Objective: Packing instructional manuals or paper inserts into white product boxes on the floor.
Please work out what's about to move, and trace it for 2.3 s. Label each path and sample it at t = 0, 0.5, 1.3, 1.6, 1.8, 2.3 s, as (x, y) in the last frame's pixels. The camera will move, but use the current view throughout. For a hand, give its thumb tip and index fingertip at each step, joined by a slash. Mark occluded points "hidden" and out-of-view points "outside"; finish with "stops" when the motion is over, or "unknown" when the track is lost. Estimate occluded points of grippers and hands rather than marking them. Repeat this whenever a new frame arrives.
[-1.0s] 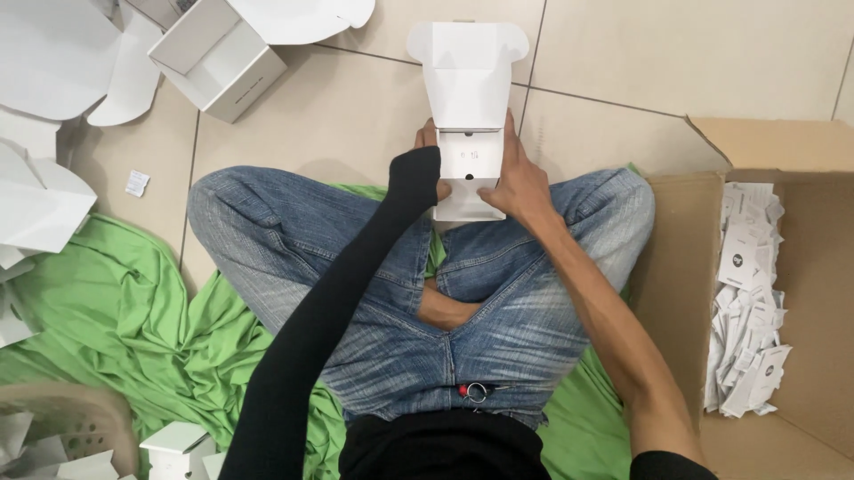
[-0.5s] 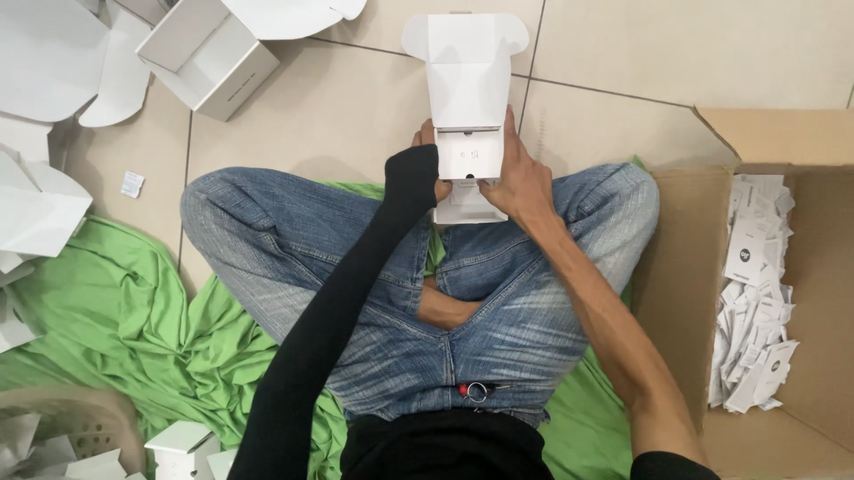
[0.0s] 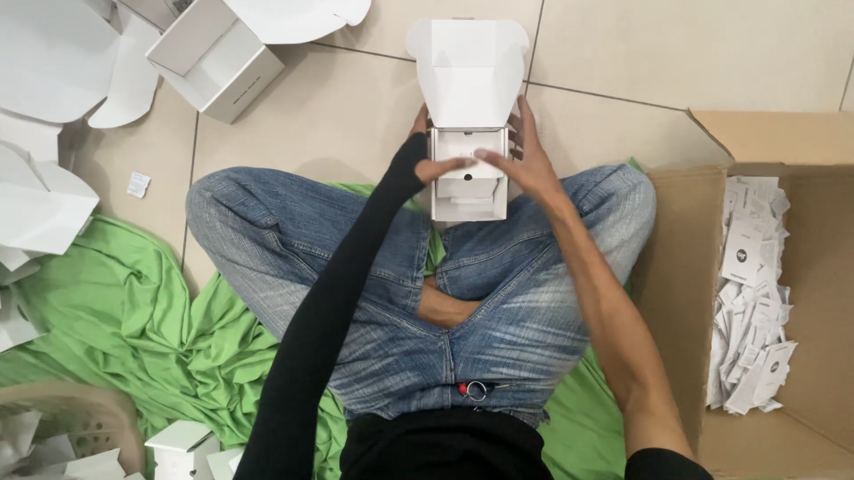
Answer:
white product box with hinged lid: (468, 167) (460, 143) (458, 152) (459, 149) (454, 123) (456, 134)
left hand: (468, 168)/(434, 93) (436, 117)/(422, 80) (447, 151)/(418, 90) (392, 114)/(398, 110) (446, 122)/(419, 71) (432, 177)/(408, 135)
right hand: (474, 166)/(525, 92) (493, 112)/(518, 63) (480, 157)/(494, 99) (528, 116)/(523, 97) (477, 121)/(509, 60) (482, 177)/(496, 135)

